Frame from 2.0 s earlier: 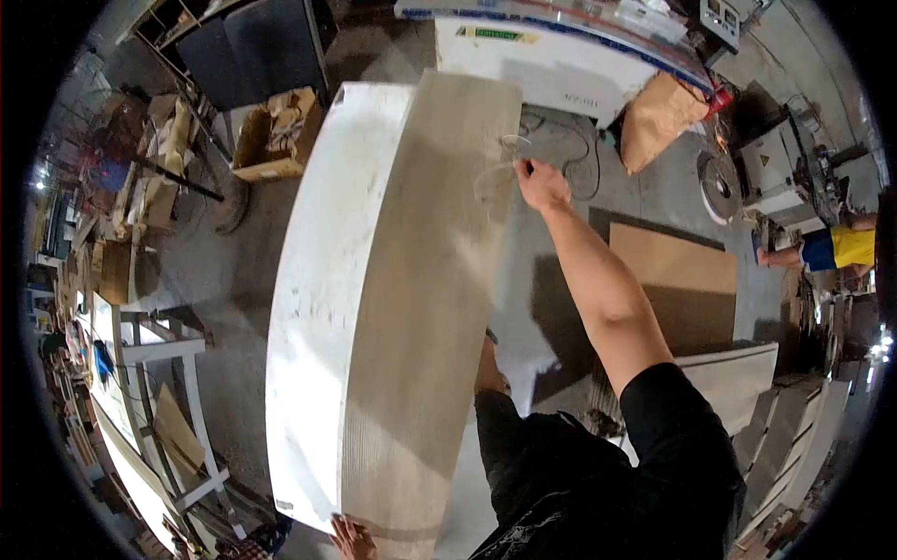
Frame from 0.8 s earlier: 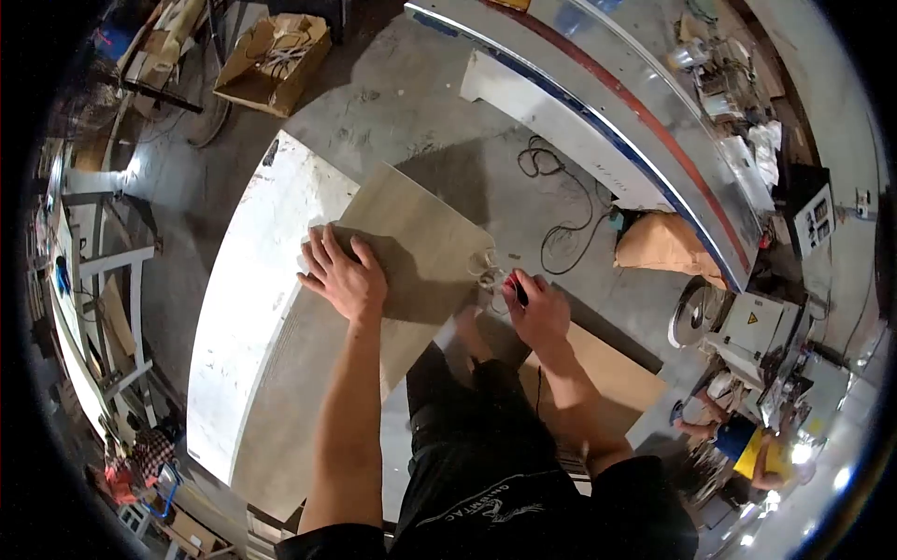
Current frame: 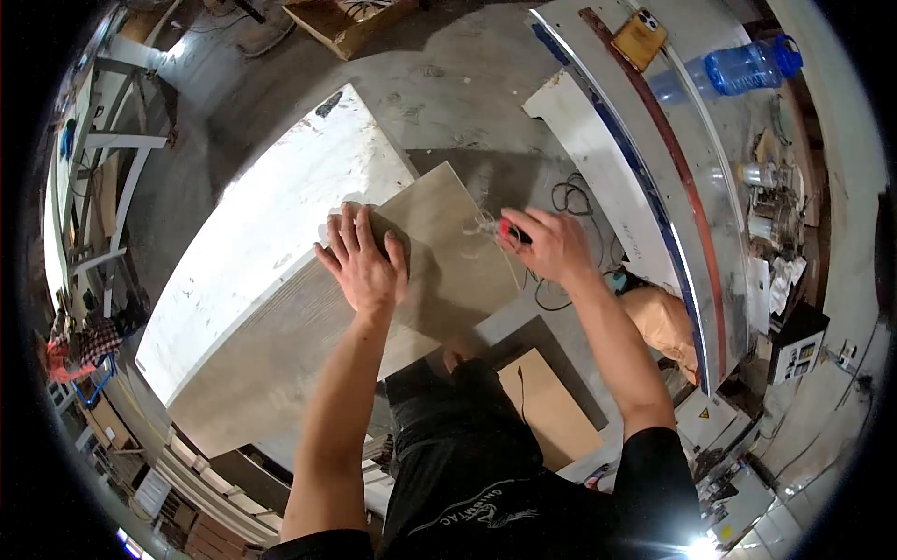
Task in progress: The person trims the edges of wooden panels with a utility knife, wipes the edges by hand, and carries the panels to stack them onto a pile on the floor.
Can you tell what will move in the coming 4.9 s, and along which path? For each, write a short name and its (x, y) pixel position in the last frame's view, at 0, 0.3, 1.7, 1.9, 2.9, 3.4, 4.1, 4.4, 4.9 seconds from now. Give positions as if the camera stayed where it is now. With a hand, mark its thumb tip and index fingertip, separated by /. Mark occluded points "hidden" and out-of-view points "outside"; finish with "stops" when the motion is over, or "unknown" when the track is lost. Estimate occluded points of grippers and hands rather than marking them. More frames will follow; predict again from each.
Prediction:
red and black utility knife: (513, 232) (481, 176) (550, 193) (567, 226) (488, 111) (443, 118) (501, 132) (552, 242) (563, 276)
right hand: (504, 235)/(510, 214) (472, 179)/(480, 162) (509, 168)/(540, 196) (519, 187)/(539, 213) (438, 135)/(457, 133) (424, 137)/(437, 132) (466, 171)/(450, 169) (533, 275)/(515, 273) (531, 290)/(515, 281)

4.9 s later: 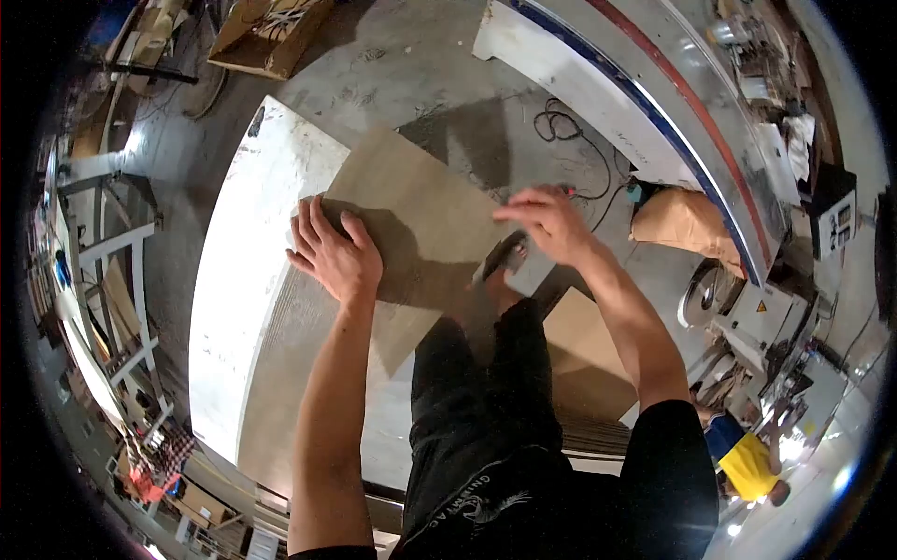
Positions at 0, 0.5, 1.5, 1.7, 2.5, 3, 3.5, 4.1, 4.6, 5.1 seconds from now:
red and black utility knife: (549, 196) (536, 235) (572, 205) (576, 198) (483, 323) (434, 376) (404, 384) (345, 467) (318, 495) (311, 503)
left hand: (346, 215)/(315, 198) (348, 215)/(316, 201) (346, 214)/(312, 199) (348, 216)/(315, 200) (348, 216)/(315, 202) (341, 270)/(317, 238) (270, 439)/(253, 422) (269, 437)/(254, 425) (278, 463)/(266, 453) (275, 480)/(270, 475)
right hand: (520, 223)/(497, 219) (514, 238)/(500, 223) (531, 224)/(509, 223) (528, 218)/(507, 214) (458, 313)/(452, 303) (421, 368)/(415, 360) (398, 381)/(390, 373) (332, 459)/(323, 455) (306, 490)/(301, 486) (301, 497)/(294, 494)

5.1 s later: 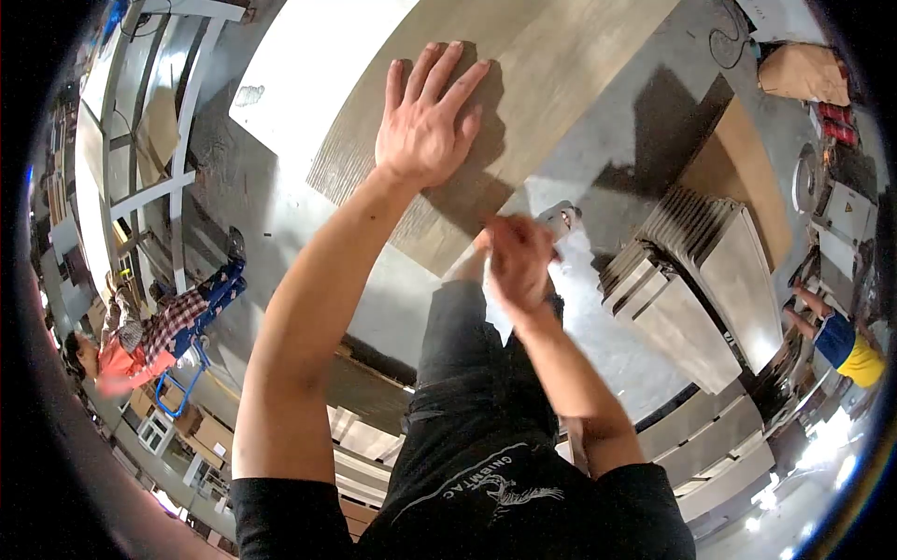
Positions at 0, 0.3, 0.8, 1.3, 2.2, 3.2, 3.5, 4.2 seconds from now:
long grey-brown wood-grain panel: (526, 56) (526, 56) (526, 56) (526, 56) (526, 56) (526, 56) (526, 56) (545, 33)
red and black utility knife: (533, 245) (469, 351) (631, 347) (687, 338) (738, 120) hidden hidden outside
left hand: (472, 110)/(484, 63) (468, 108)/(481, 65) (470, 297)/(484, 258) (434, 258)/(441, 258) (410, 264)/(425, 253) (491, 144)/(509, 147) (521, 118)/(534, 116) (542, 105)/(547, 104)
right hand: (497, 234)/(484, 214) (431, 339)/(413, 328) (654, 315)/(654, 308) (712, 300)/(701, 305) (751, 97)/(726, 72) unknown

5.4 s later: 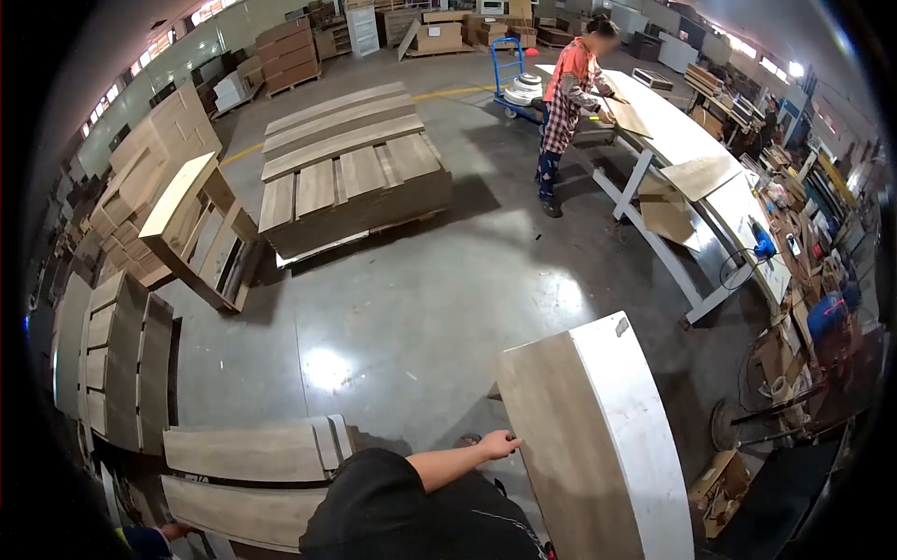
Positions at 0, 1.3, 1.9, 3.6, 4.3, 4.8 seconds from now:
long grey-brown wood-grain panel: (582, 504) (539, 514) (533, 507) (294, 148) (380, 180) (393, 170)
red and black utility knife: (548, 550) outside (556, 554) (489, 180) (509, 110) (489, 75)
left hand: (524, 441)/(512, 446) (581, 542)/(577, 535) (511, 516)/(517, 503) (301, 70)/(297, 74) (355, 111)/(356, 121) (367, 129)/(373, 135)
right hand: (604, 527)/(592, 524) outside (556, 535)/(574, 540) (491, 170)/(486, 178) (505, 107)/(504, 111) (481, 76)/(486, 83)

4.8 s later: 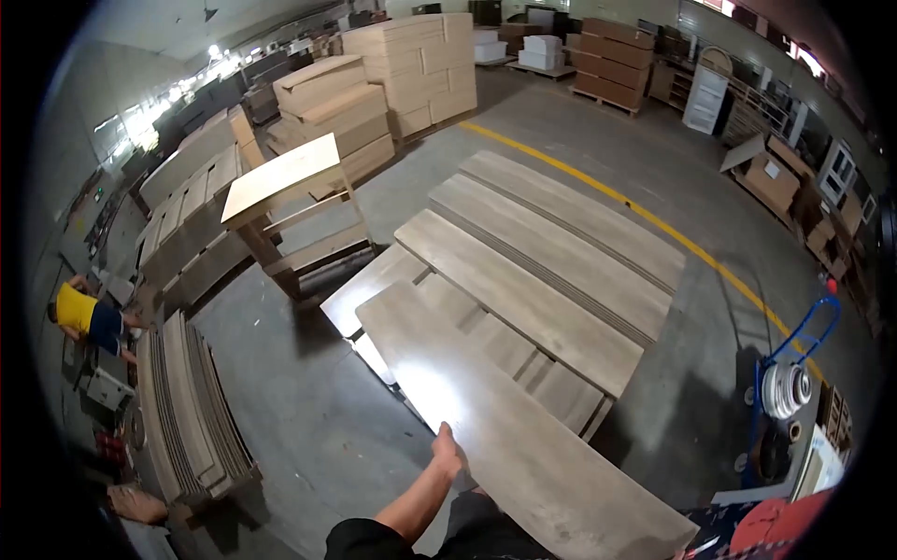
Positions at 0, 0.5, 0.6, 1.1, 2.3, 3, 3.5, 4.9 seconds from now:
long grey-brown wood-grain panel: (498, 427) (555, 385) (559, 375) (531, 350) (512, 337) (516, 331) (518, 326) (509, 297)
red and black utility knife: (692, 552) (687, 476) (684, 463) (671, 408) (635, 387) (635, 372) (639, 383) (445, 488)
left hand: (446, 422)/(460, 425) (533, 376)/(533, 383) (541, 368)/(542, 376) (574, 364)/(552, 363) (568, 362)/(560, 366) (588, 361)/(580, 370) (589, 374)/(579, 379) outside
right hand: (684, 545)/(678, 547) (714, 443)/(709, 451) (712, 435)/(708, 443) (675, 394)/(671, 397) (633, 379)/(630, 383) (633, 365)/(631, 369) (635, 375)/(634, 378) (432, 495)/(439, 488)

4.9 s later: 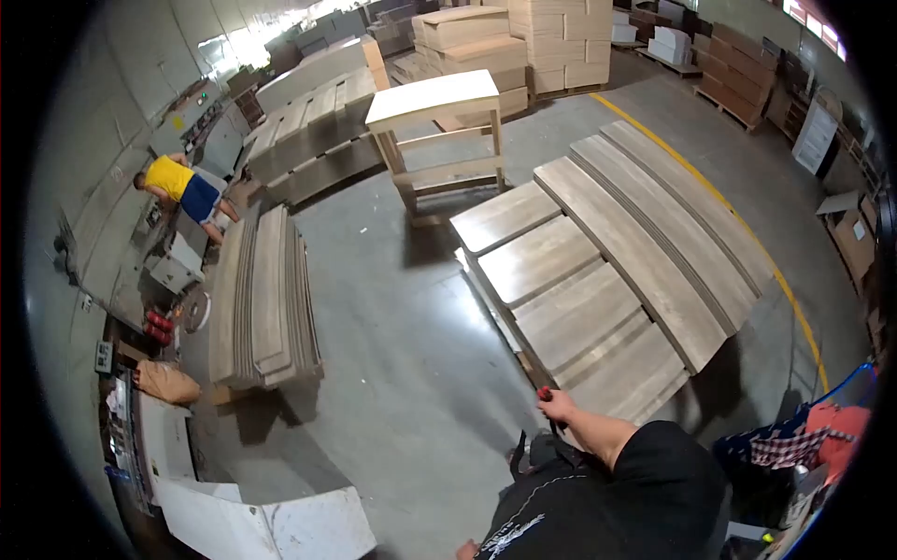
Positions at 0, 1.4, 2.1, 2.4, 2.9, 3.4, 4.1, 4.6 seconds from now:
long grey-brown wood-grain panel: (638, 259) (638, 259) (638, 259) (638, 259) (612, 258) (611, 248) (615, 240) (615, 240)
red and black utility knife: (548, 402) (483, 273) (489, 220) (497, 209) (555, 193) (560, 189) (466, 202) (370, 247)
left hand: (471, 529)/(474, 532) (360, 239)/(361, 247) (462, 155)/(460, 163) (517, 166)/(513, 171) (556, 164)/(551, 167) (553, 161)/(552, 165) (512, 173)/(508, 175) (431, 175)/(433, 178)
right hand: (536, 405)/(541, 401) (480, 267)/(477, 269) (494, 215)/(492, 215) (506, 206)/(506, 210) (563, 192)/(559, 195) (567, 188)/(565, 191) (477, 202)/(472, 202) (376, 250)/(377, 250)

